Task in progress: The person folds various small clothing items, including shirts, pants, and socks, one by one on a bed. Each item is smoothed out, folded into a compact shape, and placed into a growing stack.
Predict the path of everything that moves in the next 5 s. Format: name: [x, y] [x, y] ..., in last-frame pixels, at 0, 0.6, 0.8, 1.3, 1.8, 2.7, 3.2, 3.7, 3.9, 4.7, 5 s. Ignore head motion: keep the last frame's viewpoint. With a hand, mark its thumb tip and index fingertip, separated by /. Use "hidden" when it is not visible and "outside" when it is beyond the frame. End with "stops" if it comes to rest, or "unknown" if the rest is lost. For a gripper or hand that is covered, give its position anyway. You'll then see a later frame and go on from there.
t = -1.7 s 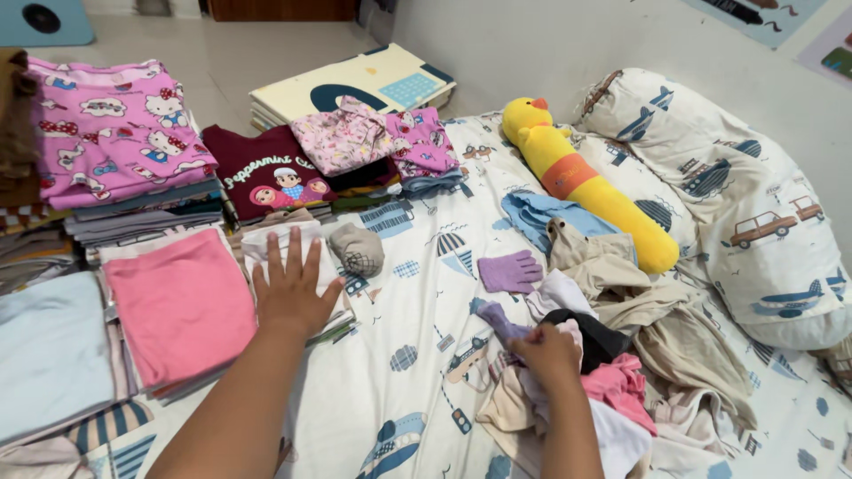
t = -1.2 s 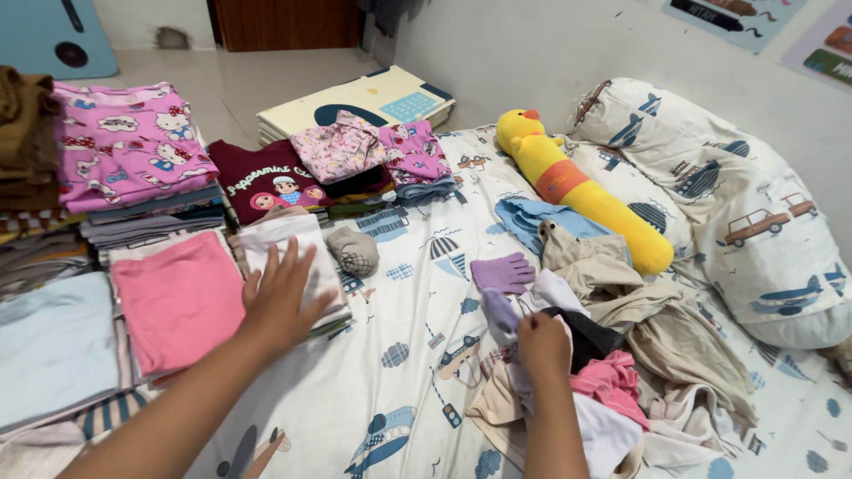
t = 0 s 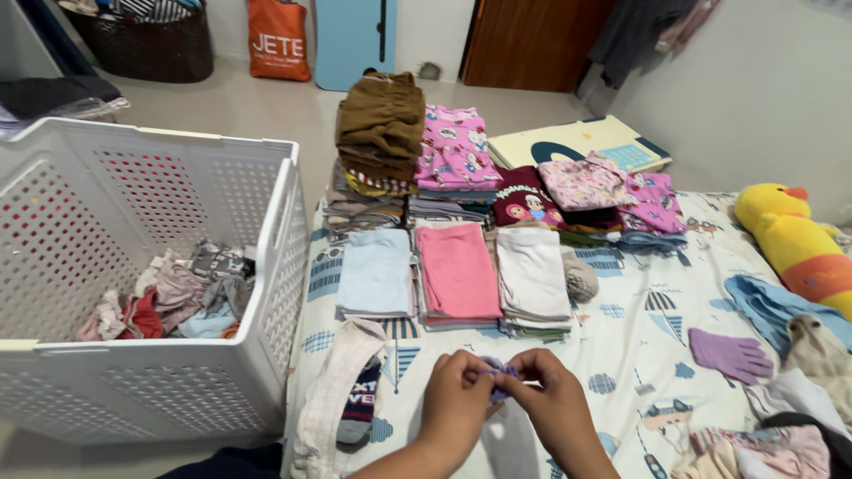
purple sock: [498, 379] [524, 367] [519, 367] [487, 379] [526, 372] [438, 370] [348, 401] [359, 395] [341, 391] stops
cream camisole: [710, 466] [710, 466] [710, 466] [710, 466] [710, 466] [710, 466] [710, 466] [710, 466] outside [610, 391] [514, 434]
left hand: [494, 377]/[489, 378] [542, 399]/[524, 383] [511, 373]/[505, 356] [472, 362]/[482, 350] [511, 353]/[528, 371] [457, 339]/[460, 339] [367, 343]/[352, 322] [396, 382]/[378, 346] [455, 370]/[430, 343] [541, 389]/[535, 352] [482, 380]/[478, 359]
right hand: [501, 381]/[510, 373] [528, 360]/[528, 358] [522, 370]/[538, 374] [508, 370]/[496, 373] [553, 344]/[529, 358] [437, 400]/[439, 372] [363, 397]/[374, 391] [655, 423]/[656, 414] outside/[743, 471] [724, 361]/[696, 363] [617, 408]/[629, 368]

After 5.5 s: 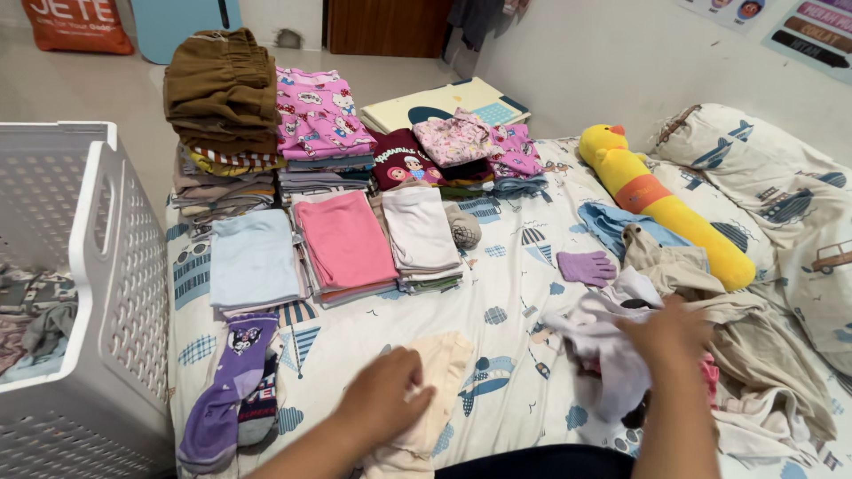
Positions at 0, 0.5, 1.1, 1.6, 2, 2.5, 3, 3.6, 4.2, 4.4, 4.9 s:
cream camisole: [426, 399] [394, 406] [394, 374] [444, 358] [521, 315] [470, 304] [483, 328] [536, 310] [472, 353] [508, 335] [513, 336]
left hand: [428, 397]/[413, 382] [414, 394]/[405, 393] [385, 298]/[387, 306] [385, 286]/[397, 286] [470, 320]/[469, 337] [432, 227]/[407, 233] [529, 246]/[506, 286] [457, 343]/[469, 341] [503, 289]/[482, 295] [499, 284]/[459, 290] [422, 225]/[428, 246]
right hand: [619, 323]/[655, 317] [425, 359]/[428, 367] [443, 286]/[441, 295] [486, 273]/[466, 276] [576, 250]/[554, 252] [467, 292]/[491, 304] [429, 335]/[417, 346] [613, 249]/[575, 244] [505, 355]/[481, 313] [552, 286]/[541, 271] [641, 260]/[603, 252]

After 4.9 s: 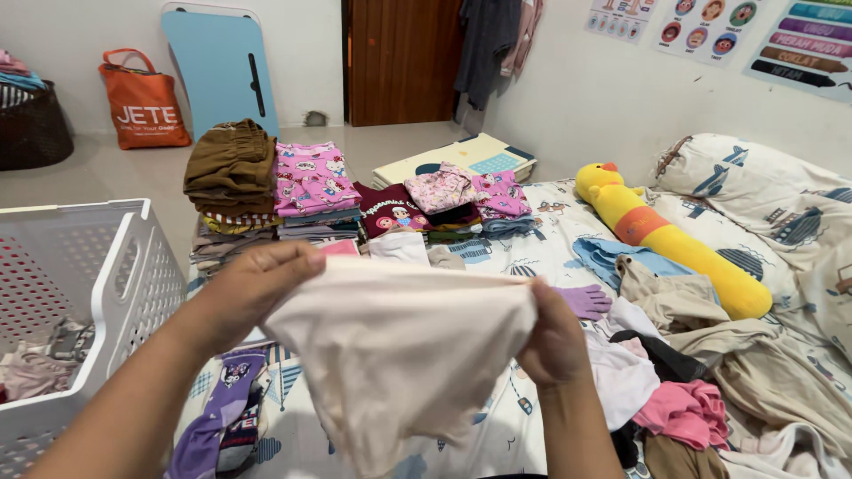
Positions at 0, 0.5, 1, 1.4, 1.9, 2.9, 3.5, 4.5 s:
cream camisole: [399, 353] [369, 348] [405, 324] [408, 270] [400, 414] [413, 393] [408, 379] [406, 390]
left hand: [317, 261]/[328, 279] [260, 277]/[256, 293] [271, 277]/[271, 271] [283, 283]/[287, 271] outside [361, 301]/[352, 285] [333, 334]/[336, 342] [338, 444]/[336, 424]
right hand: [535, 282]/[502, 277] [517, 286]/[498, 298] [539, 261]/[536, 254] [569, 269]/[552, 251] [468, 384]/[477, 399] [470, 347]/[473, 353] [487, 312]/[489, 324] [492, 414]/[491, 406]

